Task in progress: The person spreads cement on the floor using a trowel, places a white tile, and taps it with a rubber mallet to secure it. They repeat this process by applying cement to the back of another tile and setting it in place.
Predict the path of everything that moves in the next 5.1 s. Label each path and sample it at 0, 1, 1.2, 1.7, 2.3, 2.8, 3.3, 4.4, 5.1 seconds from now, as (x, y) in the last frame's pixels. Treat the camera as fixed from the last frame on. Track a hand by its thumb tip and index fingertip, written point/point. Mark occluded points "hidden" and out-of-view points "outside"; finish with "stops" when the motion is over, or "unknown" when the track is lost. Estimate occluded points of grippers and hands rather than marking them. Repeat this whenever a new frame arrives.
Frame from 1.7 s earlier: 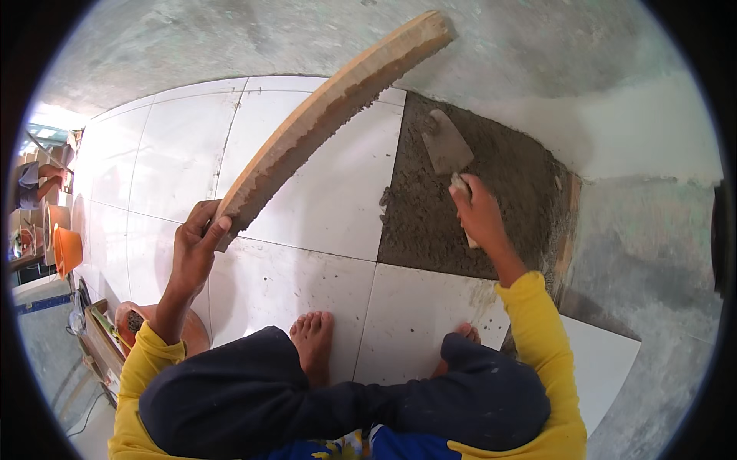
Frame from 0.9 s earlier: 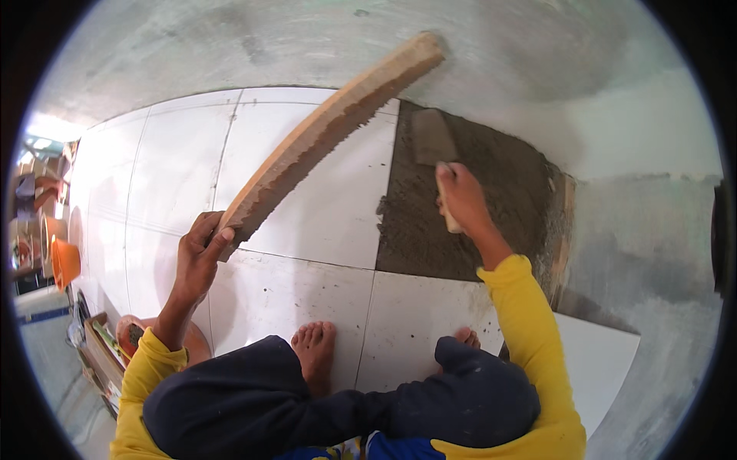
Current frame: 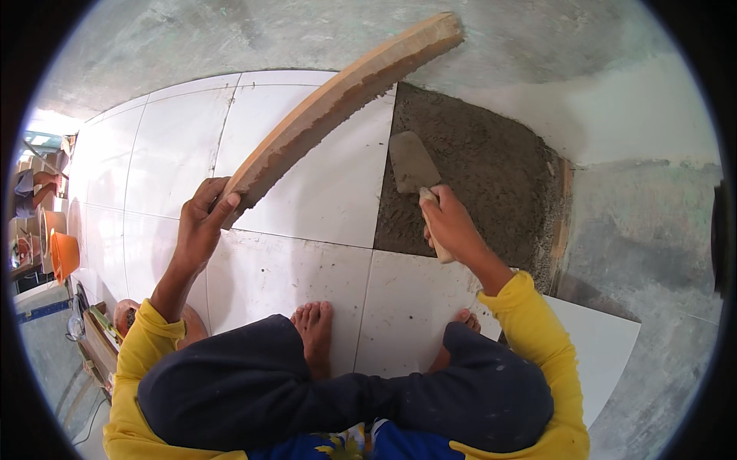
long wooden screed board: (325, 112) (327, 121) (327, 119) (323, 124) (322, 118) (328, 118) (341, 110) (350, 108) (365, 108)
broad trowel with wooden handle: (423, 189) (439, 251) (438, 259) (451, 249) (441, 247) (442, 249) (490, 263) stops
left hand: (236, 195)/(239, 186) (239, 195)/(241, 187) (239, 194)/(241, 183) (239, 196)/(242, 185) (240, 192)/(245, 181) (241, 193)/(246, 182) (241, 192)/(247, 180) (245, 197)/(249, 183) (258, 192)/(261, 177)
right hand: (423, 199)/(427, 197) (455, 276)/(460, 257) (447, 284)/(455, 268) (467, 271)/(472, 258) (438, 265)/(441, 265) (430, 265)/(435, 263) (480, 271)/(481, 273) (488, 266)/(487, 265) (489, 281)/(494, 269)

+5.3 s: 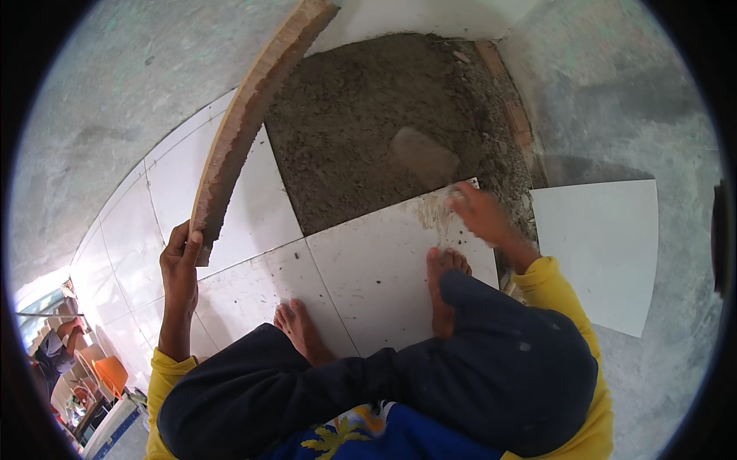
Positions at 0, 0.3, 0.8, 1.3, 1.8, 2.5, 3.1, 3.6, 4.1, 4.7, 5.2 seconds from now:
long wooden screed board: (243, 118) (245, 120) (240, 123) (241, 119) (249, 113) (243, 118) (252, 119) (247, 121) (239, 122) (243, 127) (207, 140)
broad trowel with wooden handle: (443, 179) (425, 177) (453, 169) (474, 172) (484, 174) (483, 158) (509, 166) (455, 185) (493, 168) (527, 152) (422, 101)
left hand: (196, 233)/(199, 220) (198, 230)/(202, 217) (197, 234)/(200, 222) (197, 233)/(199, 221) (200, 232)/(202, 219) (199, 235)/(202, 222) (202, 234)/(205, 223) (199, 236)/(201, 223) (194, 236)/(198, 224) (199, 237)/(200, 227) (181, 253)/(185, 243)
right hand: (449, 200)/(453, 190) (425, 203)/(430, 195) (447, 184)/(455, 180) (474, 187)/(472, 183) (487, 190)/(488, 186) (481, 169)/(483, 171) (514, 172)/(507, 178) (461, 187)/(449, 199) (504, 178)/(510, 172) (538, 161)/(542, 155) (426, 100)/(425, 116)

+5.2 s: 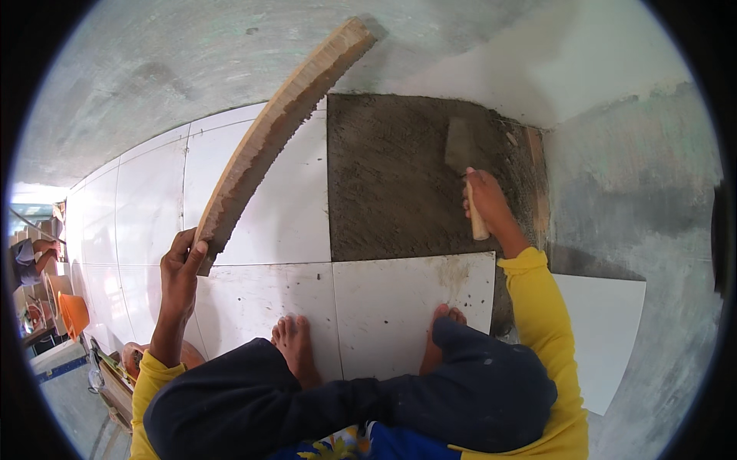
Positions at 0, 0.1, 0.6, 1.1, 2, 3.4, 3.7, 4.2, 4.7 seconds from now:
long wooden screed board: (263, 140) (262, 142) (247, 150) (246, 152) (243, 155) (246, 165) (244, 166) (240, 168) (233, 162)
broad trowel with wooden handle: (466, 169) (436, 166) (415, 157) (445, 196) (385, 257) (425, 233) (412, 215) (403, 169) (390, 210)
right hand: (471, 169)/(465, 183) (440, 167)/(437, 181) (418, 157)/(419, 173) (445, 200)/(453, 207) (400, 270)/(409, 261) (434, 244)/(440, 237) (426, 224)/(429, 215) (413, 173)/(421, 174) (397, 222)/(400, 221)

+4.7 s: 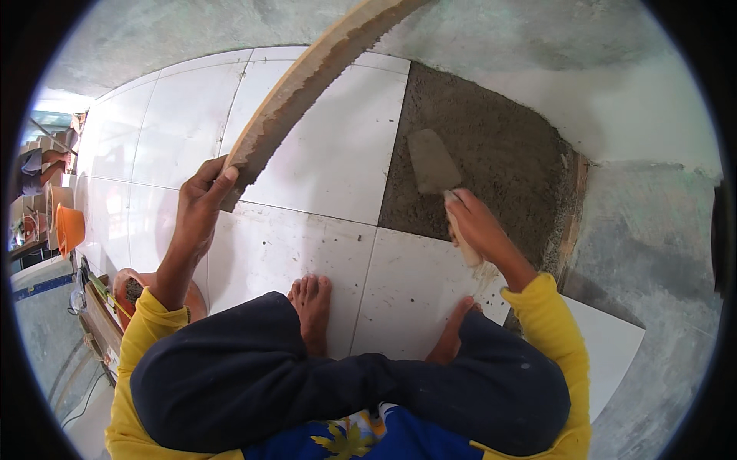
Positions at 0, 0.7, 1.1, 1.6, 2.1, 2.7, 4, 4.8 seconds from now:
long wooden screed board: (297, 90) (288, 103) (283, 110) (301, 110) (315, 111) (292, 120) (250, 152) (253, 147)
broad trowel with wooden handle: (444, 190) (453, 240) (440, 236) (445, 240) (376, 288) (523, 319) (544, 306) (544, 314)
large white tile with brown back: (597, 348) (597, 348) (597, 348) (597, 348) (597, 348) (597, 348) (597, 348) (609, 339)
left hand: (232, 169)/(239, 162) (231, 176)/(238, 167) (228, 186)/(235, 178) (238, 194)/(240, 187) (250, 188)/(251, 181) (242, 201)/(247, 196) (260, 183)/(271, 182) (266, 271)/(262, 273)
right hand: (451, 203)/(450, 203) (466, 254)/(470, 244) (454, 244)/(466, 244) (460, 262)/(464, 250) (400, 292)/(402, 293) (518, 304)/(522, 304) (540, 318)/(545, 319) (592, 398)/(614, 401)

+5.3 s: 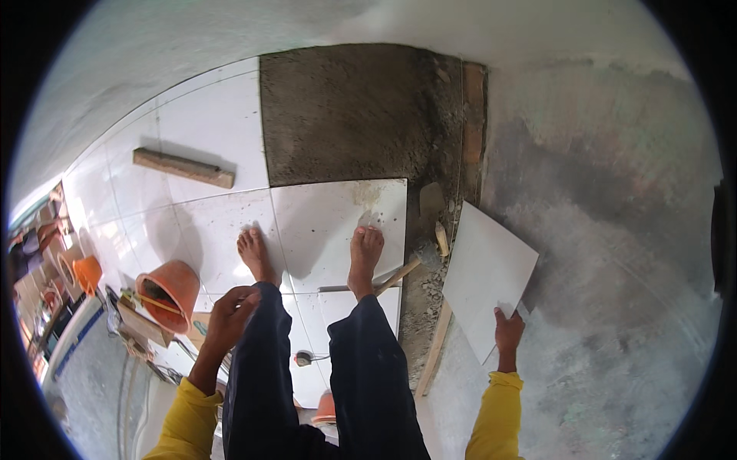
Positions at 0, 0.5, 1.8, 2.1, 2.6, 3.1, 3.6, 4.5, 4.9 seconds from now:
large white tile with brown back: (486, 276) (504, 300) (332, 124) (338, 114) stops
left hand: (253, 299)/(255, 294) (379, 312)/(360, 252) (256, 130)/(267, 134) (268, 118)/(277, 122) (265, 116)/(271, 118) (271, 110)/(267, 125) (273, 109)/(264, 128) (258, 126)/(257, 136) (265, 128)/(265, 139)
right hand: (497, 311)/(505, 305) (519, 368)/(527, 357) (408, 128)/(411, 134) (414, 118)/(418, 123) (410, 109)/(417, 113) (414, 110)/(424, 113) (412, 111)/(424, 111) (416, 110)/(427, 115) (421, 105)/(426, 117)

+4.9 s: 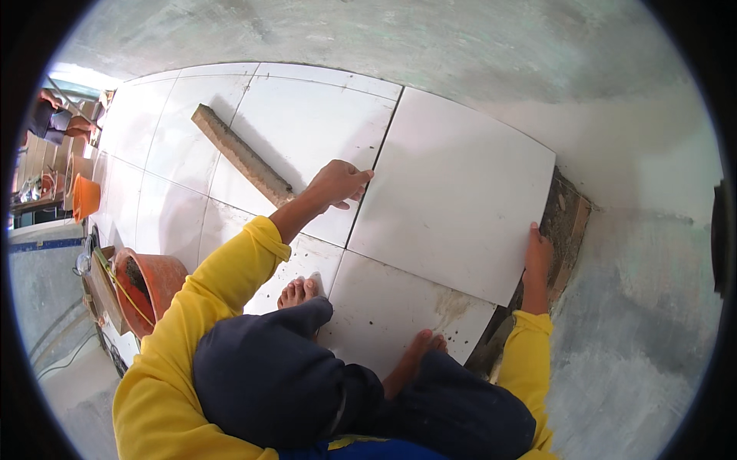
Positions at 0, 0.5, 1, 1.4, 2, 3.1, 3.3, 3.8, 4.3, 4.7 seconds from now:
large white tile with brown back: (456, 195) (446, 204) (422, 320) (119, 376) outside (125, 298) (126, 295) (135, 286) (106, 313) (106, 313)
left hand: (371, 174)/(361, 187) (372, 182)/(368, 191) (268, 318)/(289, 324) unknown
right hand: (532, 224)/(527, 239) (544, 230)/(541, 229) (584, 420)/(576, 371) unknown

